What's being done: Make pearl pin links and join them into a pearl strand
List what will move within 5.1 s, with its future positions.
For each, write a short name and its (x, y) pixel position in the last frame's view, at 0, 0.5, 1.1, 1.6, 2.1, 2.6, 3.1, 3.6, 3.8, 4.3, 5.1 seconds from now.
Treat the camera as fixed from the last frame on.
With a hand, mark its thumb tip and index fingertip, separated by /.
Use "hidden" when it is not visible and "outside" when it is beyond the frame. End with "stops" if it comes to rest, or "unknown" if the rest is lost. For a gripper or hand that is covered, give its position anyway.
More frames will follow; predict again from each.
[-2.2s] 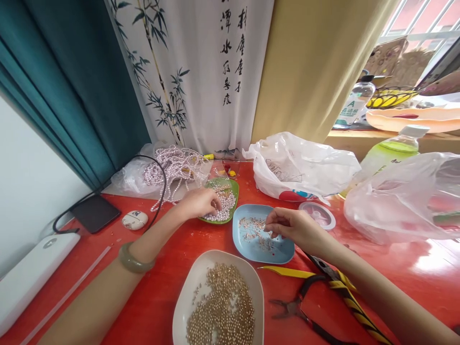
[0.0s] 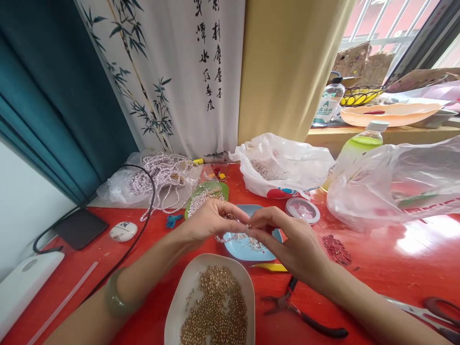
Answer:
pearl link strand (bracelet): (230, 236) (230, 238) (228, 234) (229, 235) (233, 237) (233, 236) (234, 231) (238, 228) (237, 231) (239, 239) (236, 248)
left hand: (254, 231)/(254, 226) (252, 226)/(257, 227) (248, 223)/(255, 218) (246, 217)/(248, 214) (247, 223)/(250, 219) (247, 224)/(249, 219) (246, 224)/(250, 221) (256, 221)/(250, 210) (258, 222)/(252, 216) (258, 221)/(261, 222) (262, 228)/(262, 228)
right hand: (255, 232)/(256, 230) (261, 230)/(252, 231) (262, 221)/(262, 224) (259, 225)/(259, 227) (256, 228)/(253, 228) (255, 229)/(254, 231) (255, 230)/(254, 232) (260, 224)/(259, 227) (262, 223)/(260, 225) (261, 223)/(261, 219) (267, 224)/(261, 227)

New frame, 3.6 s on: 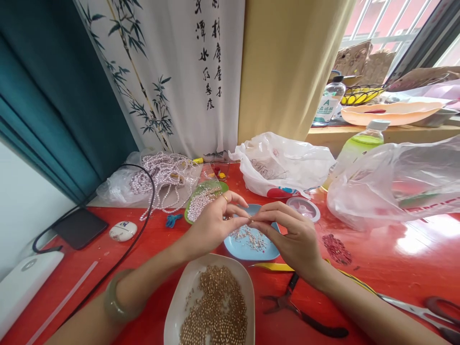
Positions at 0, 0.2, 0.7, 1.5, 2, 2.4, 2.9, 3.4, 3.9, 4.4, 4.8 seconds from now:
pearl link strand (bracelet): (239, 227) (238, 230) (239, 238) (236, 247) (233, 239) (231, 240) (234, 233) (235, 226) stops
small pliers with black and red handles: (287, 302) (287, 302) (287, 302) (287, 302) (287, 302) (287, 302) (292, 229) (276, 230) (277, 231) (279, 232) (284, 233)
left hand: (256, 220)/(250, 209) (258, 221)/(252, 215) (258, 220)/(261, 221) (263, 227)/(263, 227) (259, 220)/(257, 218) (260, 220)/(258, 217) (258, 221)/(258, 217) (255, 218)/(256, 212) (254, 216)/(255, 212) (255, 215)/(257, 214) (256, 214)/(256, 210)
right hand: (260, 223)/(259, 226) (262, 222)/(260, 225) (262, 222)/(261, 219) (268, 223)/(261, 227) (297, 239)/(295, 239) (314, 330)/(294, 276) (313, 244)/(295, 230) (277, 240)/(269, 240) (279, 238)/(267, 235) (282, 238)/(270, 229) (285, 239)/(273, 232)

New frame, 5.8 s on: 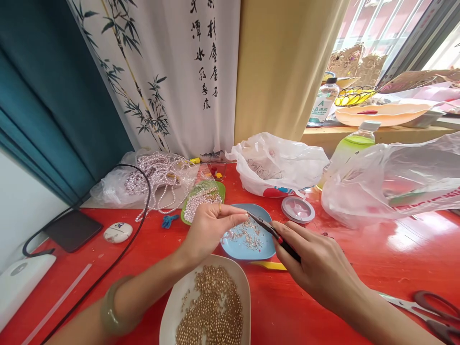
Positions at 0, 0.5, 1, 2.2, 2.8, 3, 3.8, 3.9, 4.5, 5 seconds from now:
pearl link strand (bracelet): (231, 231) (232, 229) (233, 229) (240, 221) (240, 227) (242, 228) (247, 227) (248, 227) (253, 226) (251, 229)
small pliers with black and red handles: (277, 236) (279, 236) (279, 236) (281, 233) (280, 239) (280, 241) (282, 243) (282, 243) (286, 245) (283, 247)
left hand: (254, 217)/(256, 216) (250, 217)/(252, 211) (250, 220)/(254, 216) (243, 223)/(250, 227) (253, 222)/(255, 222) (255, 224)/(256, 224) (258, 226)/(258, 229) (257, 226)/(258, 231) (259, 229)/(263, 232) (261, 232)/(263, 237)
right hand: (285, 241)/(272, 230) (282, 242)/(275, 251) (285, 242)/(279, 253) (289, 238)/(277, 239) (288, 245)/(274, 244) (288, 246)/(275, 245) (290, 246)/(277, 235) (290, 247)/(278, 236) (291, 248)/(280, 236) (293, 251)/(281, 239)

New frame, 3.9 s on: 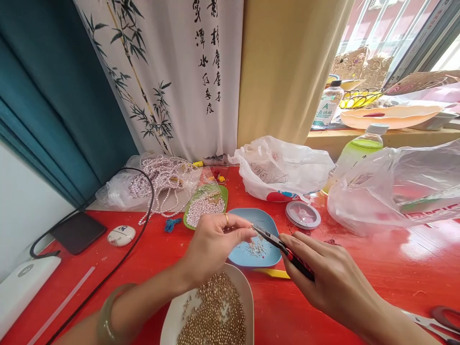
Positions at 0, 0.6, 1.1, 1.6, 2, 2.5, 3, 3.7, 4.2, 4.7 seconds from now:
pearl link strand (bracelet): (251, 233) (255, 232) (254, 236) (254, 238) (257, 237) (241, 231) (240, 229) (264, 272) (220, 227) (217, 225)
small pliers with black and red handles: (286, 250) (289, 253) (287, 254) (290, 255) (292, 254) (299, 293) (277, 310) stops
white plastic bag of pearl pieces with red and blue print: (282, 169) (282, 169) (282, 169) (282, 169) (282, 169) (282, 169) (282, 169) (282, 169) (279, 168) (254, 163)
left hand: (260, 232)/(261, 237) (262, 235)/(266, 238) (264, 239)/(267, 244) (264, 242)/(265, 246) (265, 242)/(265, 248) (255, 233)/(257, 228) (247, 236)/(265, 228) (279, 267)/(283, 270) (232, 205)/(234, 210) (230, 206)/(234, 207)
right hand: (294, 255)/(282, 242) (295, 256)/(284, 243) (298, 260)/(285, 246) (298, 259)/(287, 245) (302, 260)/(287, 244) (328, 309)/(298, 282) (295, 320)/(297, 309) (272, 291)/(255, 239) (314, 197)/(313, 203) (282, 189)/(283, 185)

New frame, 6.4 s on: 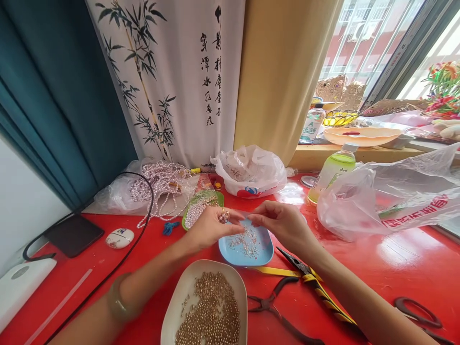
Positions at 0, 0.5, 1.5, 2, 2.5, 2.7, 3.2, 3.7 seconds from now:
pearl link strand (bracelet): (224, 218) (225, 219) (234, 236) (240, 247) (280, 209) (270, 217) (263, 231) (262, 239)
small clear zip bag: (246, 230) (243, 231) (243, 260) (236, 249) (240, 244) (246, 250) (252, 244) (257, 240)
left hand: (249, 231)/(252, 223) (250, 235)/(247, 236) (263, 240)/(258, 242) (252, 223)/(252, 226) (254, 232)/(254, 232) (259, 241)/(258, 243) (265, 250)/(265, 244) (262, 245)/(266, 227)
right hand: (254, 219)/(257, 224) (256, 226)/(250, 212) (240, 254)/(239, 241) (246, 233)/(244, 234) (288, 203)/(285, 213) (278, 210)/(279, 226) (272, 226)/(268, 236) (279, 211)/(271, 201)

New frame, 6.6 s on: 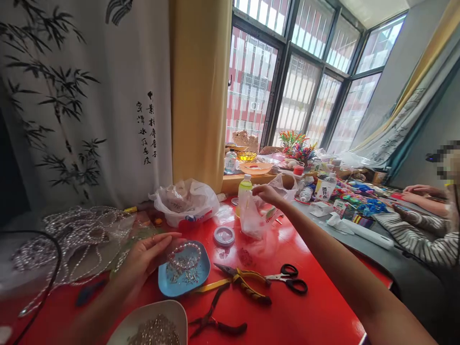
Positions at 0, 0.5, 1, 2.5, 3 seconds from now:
left hand: (181, 238)/(185, 236) (178, 237)/(184, 236) (180, 238)/(184, 238) (183, 241)/(188, 241) (184, 243)/(188, 245)

